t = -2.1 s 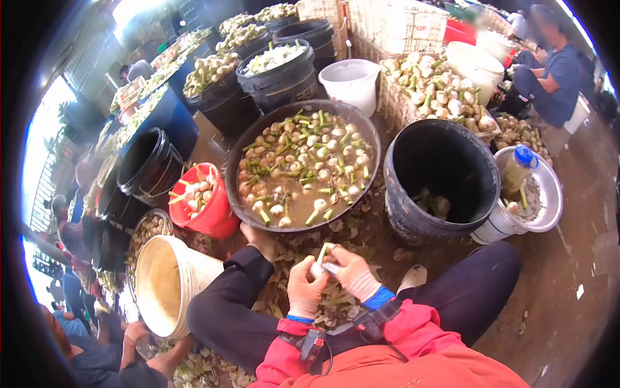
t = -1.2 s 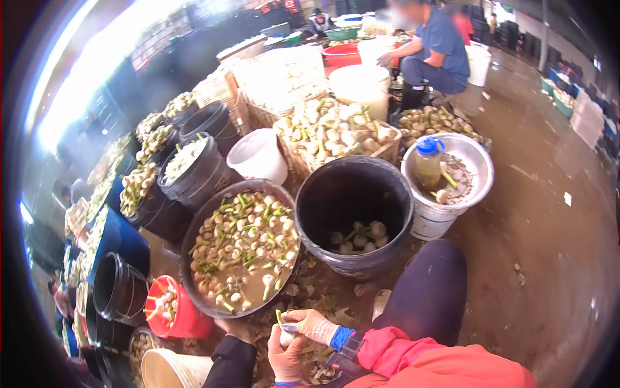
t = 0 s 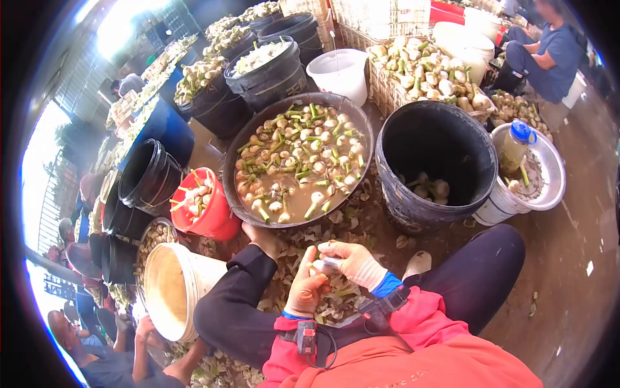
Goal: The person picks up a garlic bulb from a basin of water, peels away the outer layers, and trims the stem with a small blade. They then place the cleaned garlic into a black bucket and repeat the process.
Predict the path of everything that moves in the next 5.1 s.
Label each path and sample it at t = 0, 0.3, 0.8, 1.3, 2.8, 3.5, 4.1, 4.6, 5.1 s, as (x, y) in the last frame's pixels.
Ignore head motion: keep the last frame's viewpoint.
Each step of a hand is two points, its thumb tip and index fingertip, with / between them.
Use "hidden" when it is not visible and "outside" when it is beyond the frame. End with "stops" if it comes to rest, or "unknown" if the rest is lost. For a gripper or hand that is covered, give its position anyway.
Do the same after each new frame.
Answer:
small metal blade: (330, 262) (331, 264) (329, 264) (328, 264) (325, 260) (338, 243) (343, 250) (339, 248) (337, 249)
garlic bulb with long stem: hidden hidden hidden hidden (274, 199) (330, 245) (331, 255) (331, 255) (322, 254)
left hand: (323, 276)/(312, 249) (333, 277)/(311, 249) (324, 266)/(311, 267) (309, 262)/(308, 255) (276, 206)/(278, 202) (339, 254)/(326, 222) (332, 256)/(327, 240) (334, 255)/(329, 243) (321, 252)/(316, 247)
right hand: (325, 261)/(319, 250) (327, 262)/(319, 251) (328, 266)/(314, 253) (324, 263)/(321, 247) (325, 263)/(318, 257) (335, 241)/(332, 230) (336, 247)/(334, 236) stops

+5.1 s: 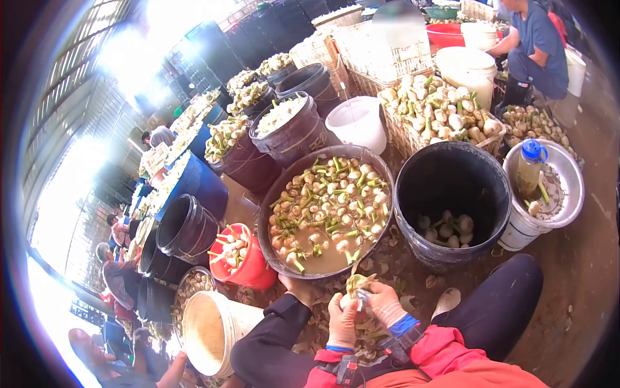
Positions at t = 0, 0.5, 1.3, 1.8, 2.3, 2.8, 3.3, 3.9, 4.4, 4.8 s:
small metal blade: (363, 296) (376, 295) (370, 296) (378, 289) (371, 285) (369, 283) (363, 281) (373, 295) (369, 298) (367, 291)
garlic bulb with long stem: (350, 302) (355, 325) (330, 305) (380, 282) (259, 260) hidden hidden hidden hidden hidden
garlic bulb with green stem: hidden hidden hidden hidden hidden hidden (345, 273) (362, 300) (353, 305) (352, 299)
left hand: (348, 300)/(344, 295) (351, 326)/(361, 303) (319, 308)/(318, 306) (347, 331)/(335, 307) (260, 260)/(270, 259) (299, 261)/(301, 259) (344, 276)/(343, 264) (367, 313)/(355, 291) (350, 312)/(348, 296) (359, 308)/(340, 291)
right hand: (359, 294)/(355, 285) (372, 288)/(371, 283) (365, 293)/(365, 279) (375, 290)/(378, 269) (367, 284)/(369, 274) (366, 279)/(365, 274) (361, 279)/(361, 267) (369, 288)/(369, 276) (365, 297)/(358, 285) (363, 292)/(359, 283)

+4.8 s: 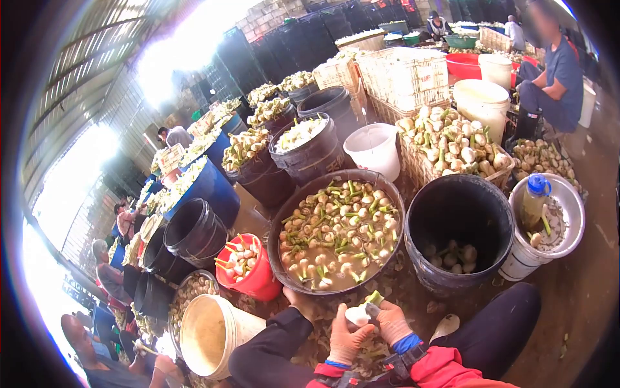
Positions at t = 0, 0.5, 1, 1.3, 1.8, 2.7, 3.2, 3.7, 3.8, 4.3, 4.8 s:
small metal blade: (372, 309) (375, 309) (371, 317) (398, 299) (363, 320) (368, 308) (367, 312) (366, 319) (364, 318) (364, 321) (363, 317)
garlic bulb with green stem: (357, 315) (353, 312) (351, 326) (343, 330) (315, 331) hidden hidden hidden hidden hidden hidden
garlic bulb with green stem: (325, 283) (325, 283) (325, 283) (325, 283) (325, 283) (342, 300) (355, 312) (343, 323) (340, 326) (353, 328) (350, 321)
left hand: (363, 325)/(346, 307) (341, 314)/(344, 310) (345, 315)/(348, 313) (331, 327)/(336, 318) (295, 322)/(313, 318) (338, 286)/(334, 279) (366, 324)/(357, 302) (341, 326)/(344, 313) (332, 325)/(337, 315) (363, 335)/(351, 316) (356, 326)/(338, 308)
right hand: (368, 310)/(365, 301) (367, 309)/(363, 300) (365, 315)/(363, 307) (396, 296)/(397, 295) (358, 321)/(357, 310) (365, 308)/(363, 301) (366, 310)/(365, 299) (362, 319)/(356, 310) (360, 319)/(356, 311) (360, 321)/(357, 308) (357, 315)/(353, 307)

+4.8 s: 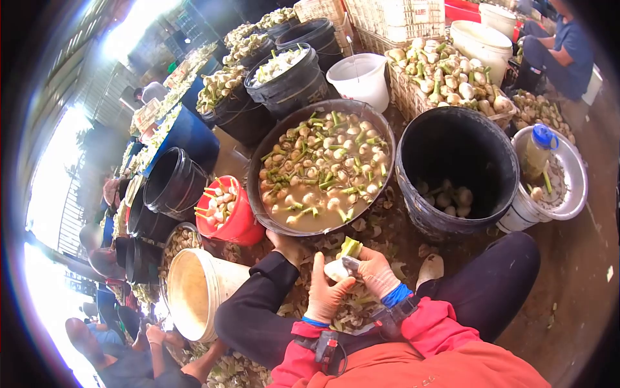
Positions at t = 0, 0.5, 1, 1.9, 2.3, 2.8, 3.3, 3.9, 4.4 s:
small metal blade: (351, 263) (351, 261) (364, 256) (344, 267) (342, 272) (347, 271) (349, 270) (356, 251) (358, 254)
garlic bulb with green stem: (336, 270) (329, 261) (333, 284) (333, 275) (328, 275) (301, 280) (402, 120) hidden hidden
garlic bulb with thick stem: hidden hidden hidden hidden hidden hidden hidden (332, 215) (348, 259)
left hand: (344, 275)/(322, 253) (319, 264)/(321, 258) (317, 283)/(334, 268) (331, 274)/(326, 265) (325, 274)/(318, 262) (285, 270)/(298, 256) (334, 191)/(343, 185) (338, 224)/(340, 212) (357, 269)/(344, 245)
right hand: (344, 262)/(340, 252) (345, 261)/(342, 247) (361, 256)/(360, 245) (343, 264)/(336, 251) (343, 266)/(339, 250) (358, 275)/(348, 264) (352, 272)/(344, 262) (356, 248)/(354, 242) (354, 252)/(353, 237)

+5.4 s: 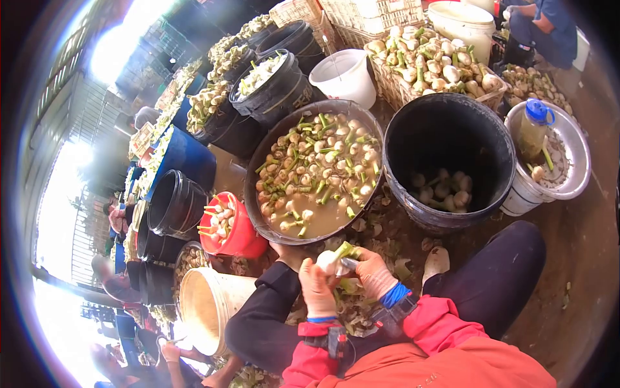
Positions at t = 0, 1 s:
small metal blade: (349, 263) (337, 278)
garlic bulb with thick stem: (329, 262) (320, 278)
right hand: (341, 265)/(337, 255) (331, 280)/(328, 264)

